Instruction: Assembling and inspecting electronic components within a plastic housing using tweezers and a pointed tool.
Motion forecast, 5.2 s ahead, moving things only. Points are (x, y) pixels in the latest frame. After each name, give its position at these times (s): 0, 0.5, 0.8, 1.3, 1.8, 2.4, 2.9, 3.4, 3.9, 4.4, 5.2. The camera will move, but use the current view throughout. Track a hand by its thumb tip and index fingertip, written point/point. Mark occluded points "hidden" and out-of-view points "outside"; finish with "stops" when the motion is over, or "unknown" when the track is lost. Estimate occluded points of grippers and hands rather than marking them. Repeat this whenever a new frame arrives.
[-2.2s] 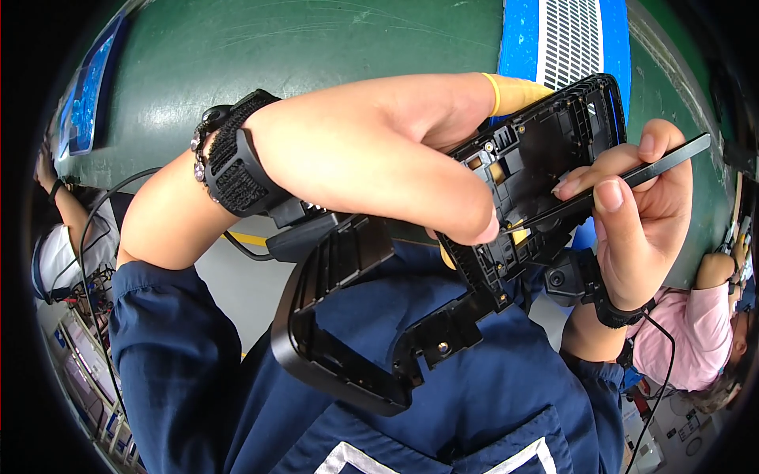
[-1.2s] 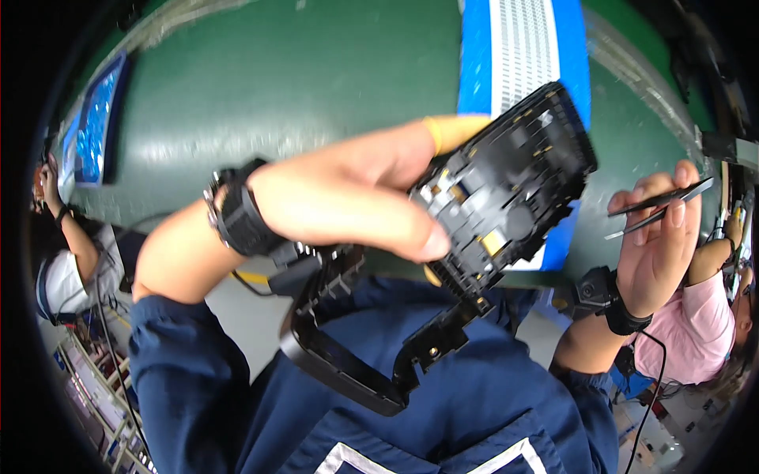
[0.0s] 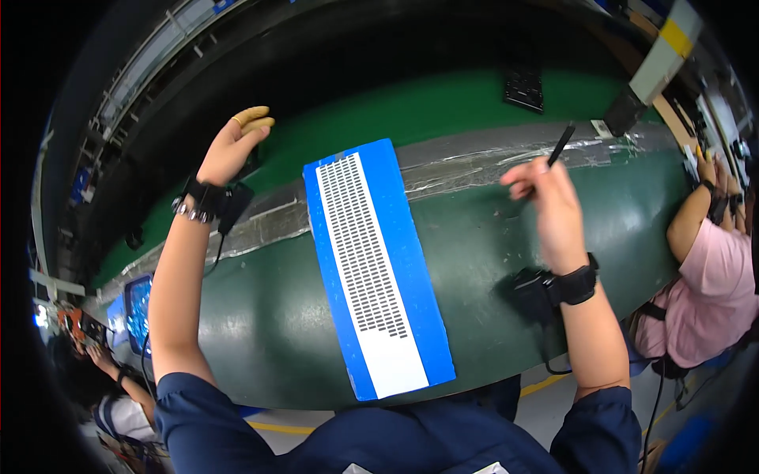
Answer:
black plastic housing: (523, 87) (506, 74) (423, 76) (281, 440) (317, 369) (301, 362) (300, 358) (299, 363) (293, 367) (265, 387) (288, 390)
black tweezers: (555, 154) (537, 247) (512, 319) (455, 430) (455, 374) (464, 309) (458, 301) (460, 299) (462, 301) (406, 367) (399, 355)
left hand: (266, 128)/(267, 112) (311, 356)/(347, 341) (307, 345)/(351, 342) (324, 400)/(378, 389) (319, 322)/(369, 313) (322, 325)/(360, 326) (324, 324)/(356, 325) (322, 325)/(356, 327) (323, 328)/(354, 335) (346, 368)/(362, 370) (344, 376)/(379, 343)
right hand: (546, 159)/(524, 174) (499, 95)/(525, 91) (481, 108)/(505, 79) (438, 425)/(448, 404) (446, 378)/(445, 366) (460, 304)/(473, 292) (453, 296)/(462, 283) (453, 295)/(465, 283) (462, 290)/(469, 277) (399, 357)/(416, 332) (392, 349)/(403, 327)

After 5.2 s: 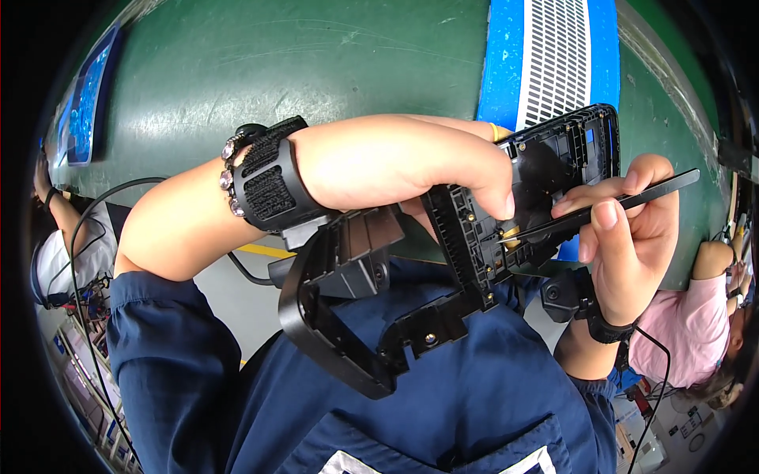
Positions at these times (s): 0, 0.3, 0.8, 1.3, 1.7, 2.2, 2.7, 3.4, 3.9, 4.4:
black plastic housing: (486, 231) (487, 232) (489, 233) (491, 233) (495, 234) (493, 232) (494, 232) (496, 231) (484, 125) (378, 24)
black tweezers: (599, 209) (596, 205) (594, 205) (594, 207) (599, 209) (595, 206) (595, 205) (597, 205) (720, 152) (672, 97)
left hand: (491, 205)/(509, 163) (494, 205)/(511, 164) (492, 203)/(510, 166) (496, 204)/(509, 167) (497, 203)/(514, 167) (506, 173)/(501, 212) (505, 168)/(504, 213) (513, 173)/(507, 207) (504, 108)/(522, 64) (439, 8)/outside
right hand: (606, 195)/(625, 172) (605, 190)/(624, 167) (605, 192)/(621, 169) (603, 193)/(621, 169) (606, 193)/(623, 173) (602, 191)/(619, 171) (603, 191)/(620, 168) (607, 193)/(624, 168) (737, 151)/(731, 137) (684, 97)/(671, 94)

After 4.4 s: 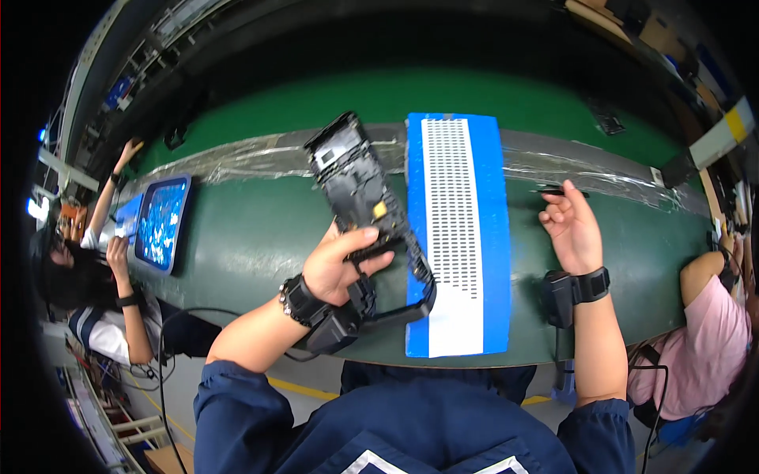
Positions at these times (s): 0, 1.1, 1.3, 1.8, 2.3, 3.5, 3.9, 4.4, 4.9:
black plastic housing: (370, 213) (317, 90) (320, 92) (321, 78) (321, 78) (321, 78) hidden hidden hidden
black plastic housing: (604, 114) (604, 114) (604, 114) (604, 114) (604, 114) (409, 324) (406, 272) (427, 301) (427, 304)
black tweezers: (562, 192) (549, 192) (549, 190) (547, 197) (610, 107) (570, 284) (565, 330) (541, 313) (537, 279)
left hand: (374, 232)/(376, 208) (348, 46)/(335, 45) (343, 87)/(332, 100) (361, 153)/(390, 158) (402, 230)/(432, 240) (356, 265)/(412, 301) (390, 265)/(432, 255) (418, 280)/(446, 291) (414, 270)/(448, 284)
right hand: (571, 184)/(562, 190) (558, 183)/(549, 191) (559, 181)/(550, 189) (559, 186)/(550, 189) (615, 81)/(609, 92) (512, 323)/(557, 291) (608, 319)/(578, 321) (541, 310)/(547, 301) (535, 273)/(537, 273)

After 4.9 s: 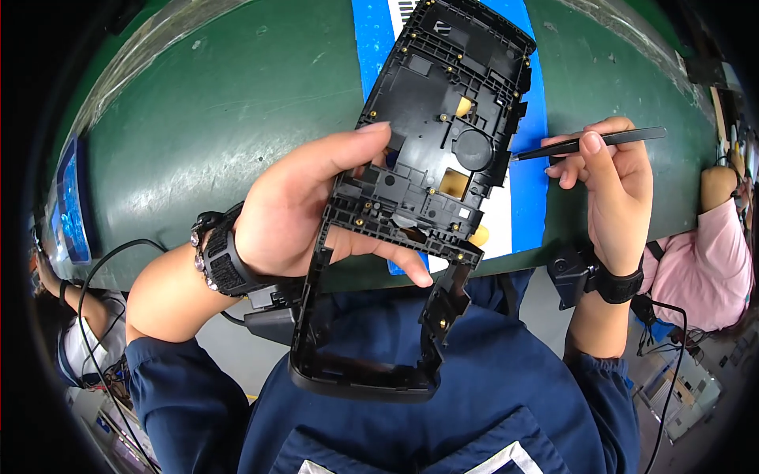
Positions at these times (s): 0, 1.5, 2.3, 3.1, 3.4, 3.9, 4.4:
black plastic housing: (415, 190) (463, 230) (461, 232) (462, 234) (462, 235) (461, 230) (377, 53)
black tweezers: (589, 142) (556, 179) (546, 171) (541, 172) (545, 170) (580, 164) (613, 26)
left hand: (375, 122)/(448, 143) (403, 265)/(434, 141) (407, 249)/(447, 150) unknown
right hand: (589, 132)/(585, 132) (556, 166)/(570, 132) (539, 151)/(556, 125) (536, 151)/(551, 125) (537, 151)/(553, 125) (591, 140)/(601, 116) (632, 25)/(616, 24)

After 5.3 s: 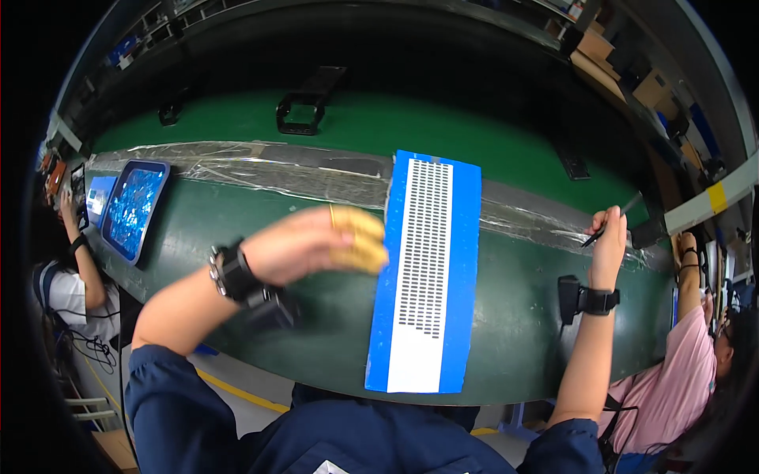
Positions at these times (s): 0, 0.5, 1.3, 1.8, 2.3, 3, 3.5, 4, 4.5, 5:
black plastic housing: (570, 158) (564, 144) (333, 367) (350, 314) (357, 295) (367, 310) (367, 309) (364, 357) (350, 358) (352, 360)
black tweezers: (610, 222) hidden hidden (515, 404) (467, 380) (474, 310) (473, 309) (471, 343) (430, 345) (430, 340)
left hand: (355, 238)/(384, 228) (368, 289)/(396, 295) (359, 291)/(398, 336) (347, 267)/(372, 277) (331, 261)/(362, 272) (346, 300)/(366, 264) (346, 303)/(365, 262) (356, 368)/(395, 308) (357, 368)/(399, 319) (360, 366)/(396, 322)
right hand: (622, 207)/(608, 218) (561, 162)/(579, 165) (473, 377)/(498, 351) (535, 420)/(501, 397) (458, 384)/(463, 376) (471, 306)/(480, 301) (471, 304)/(478, 300) (481, 325)/(494, 308) (426, 336)/(446, 318) (422, 336)/(441, 314)

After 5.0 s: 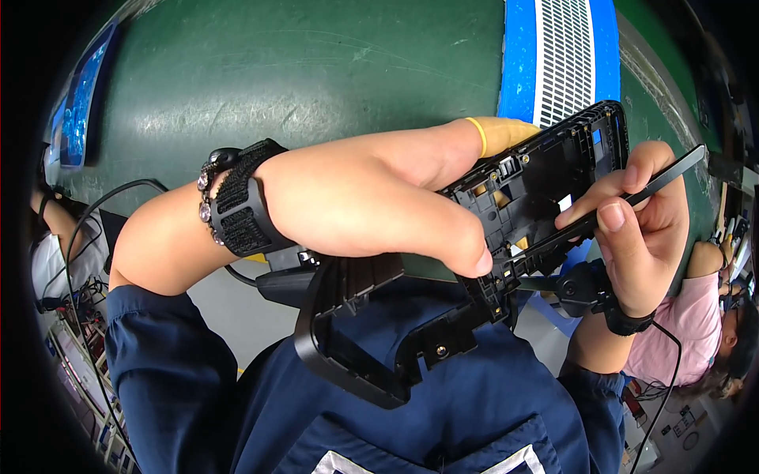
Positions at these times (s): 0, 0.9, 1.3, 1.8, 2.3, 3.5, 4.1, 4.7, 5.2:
black plastic housing: (493, 241) (498, 241) (499, 240) (499, 240) (503, 241) outside outside stops
black plastic housing: hidden hidden hidden hidden hidden (638, 25) (638, 25) (638, 25) (637, 2)
black tweezers: (613, 207) (607, 199) (606, 195) (605, 197) (605, 198) (659, 111) (650, 112) (697, 87) hidden
right hand: (613, 200)/(629, 165) (605, 191)/(621, 161) (603, 188)/(621, 157) (603, 188)/(619, 159) (600, 190)/(616, 161) (673, 108)/(662, 104) (667, 112)/(648, 98) (701, 61)/(693, 80) (638, 15)/(661, 26)

